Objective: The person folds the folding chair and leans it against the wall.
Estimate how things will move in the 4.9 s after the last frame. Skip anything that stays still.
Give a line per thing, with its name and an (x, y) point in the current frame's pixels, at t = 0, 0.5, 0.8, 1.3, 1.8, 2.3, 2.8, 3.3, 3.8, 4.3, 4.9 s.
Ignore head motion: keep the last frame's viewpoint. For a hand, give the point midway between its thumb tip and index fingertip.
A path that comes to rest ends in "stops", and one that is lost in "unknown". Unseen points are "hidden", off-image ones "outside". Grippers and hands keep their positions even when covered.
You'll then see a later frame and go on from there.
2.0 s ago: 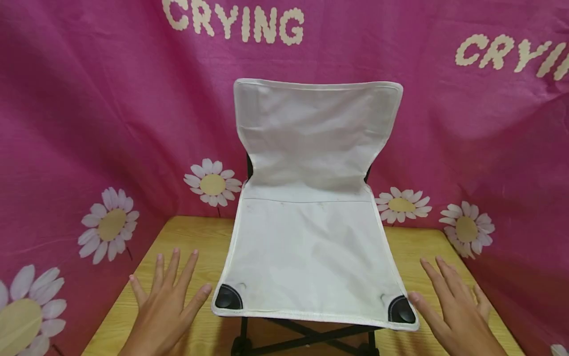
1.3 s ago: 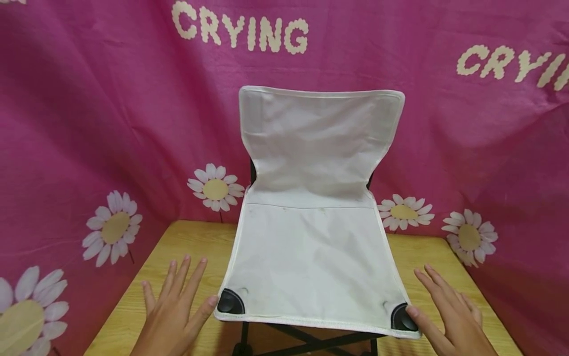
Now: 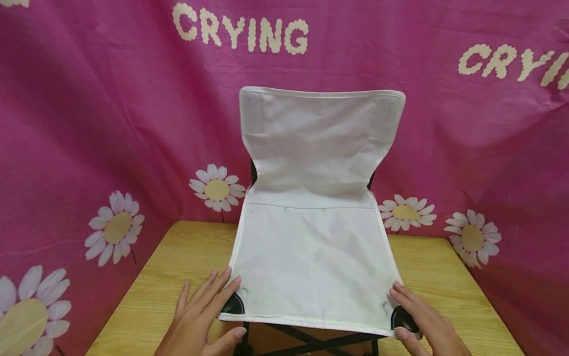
left hand: (249, 296) (249, 306) (247, 308) (245, 308) (242, 303) (243, 306) (243, 307) (245, 306) (247, 303) stops
right hand: (385, 301) (378, 312) (380, 317) (387, 320) (388, 318) stops

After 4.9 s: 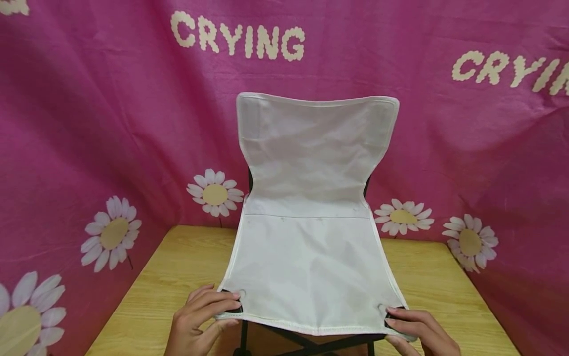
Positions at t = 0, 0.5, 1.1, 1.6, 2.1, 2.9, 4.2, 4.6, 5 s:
left hand: (245, 306) (247, 303) (248, 302) (249, 300) (250, 299) (251, 296) (253, 296) stops
right hand: (387, 320) (383, 318) (381, 315) (381, 314) (379, 313) (377, 311) (374, 310) stops

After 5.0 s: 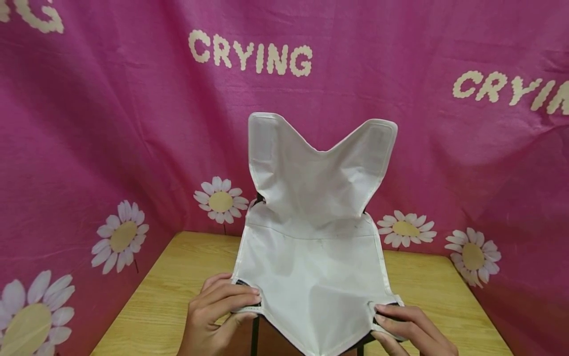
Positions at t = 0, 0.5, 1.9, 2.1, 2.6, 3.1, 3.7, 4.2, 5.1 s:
right hand: (375, 316) (372, 315) (363, 310) (364, 310) (363, 308) (361, 308) (365, 307) (376, 306) (371, 301)

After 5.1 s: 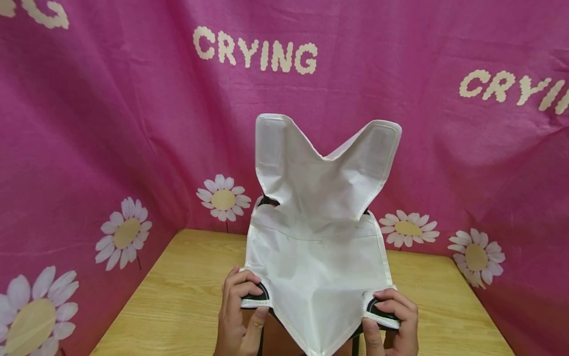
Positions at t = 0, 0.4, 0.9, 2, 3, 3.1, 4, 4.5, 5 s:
left hand: (267, 292) (268, 290) (271, 289) (274, 287) (279, 286) (279, 285) (282, 285) stops
right hand: (375, 301) (371, 300) (368, 299) (363, 299) (360, 298) stops

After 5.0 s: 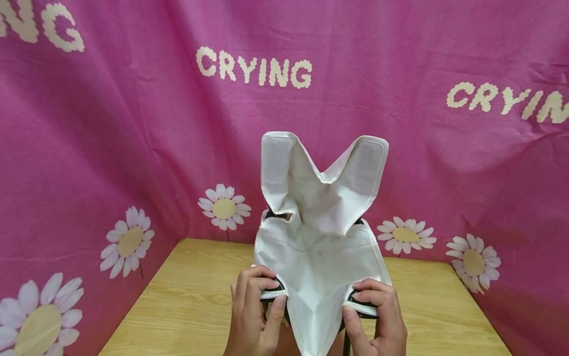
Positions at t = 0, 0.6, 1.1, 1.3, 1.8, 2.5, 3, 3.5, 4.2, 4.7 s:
left hand: (283, 284) (287, 283) (288, 284) (289, 285) (289, 283) (294, 278) (296, 276) stops
right hand: (353, 296) (353, 295) (352, 295) (351, 295) (349, 294) (348, 291) (347, 287) (345, 284) stops

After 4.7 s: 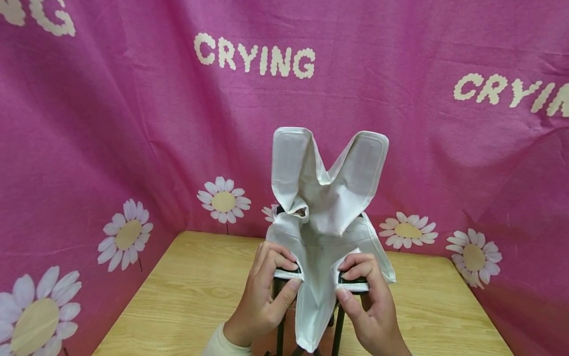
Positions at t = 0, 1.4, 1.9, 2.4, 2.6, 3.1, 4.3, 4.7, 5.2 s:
white fabric folding chair with black frame: (324, 243) (324, 244) (320, 245) (323, 245) (324, 245) (324, 244) (325, 239) (324, 235) (322, 229)
left hand: (300, 270) (304, 269) (306, 268) (312, 267) (313, 267) (316, 265) (319, 257) (318, 253) (316, 247)
right hand: (344, 279) (340, 277) (332, 275) (332, 274) (332, 274) (330, 271) (330, 261) (329, 258) (328, 252)

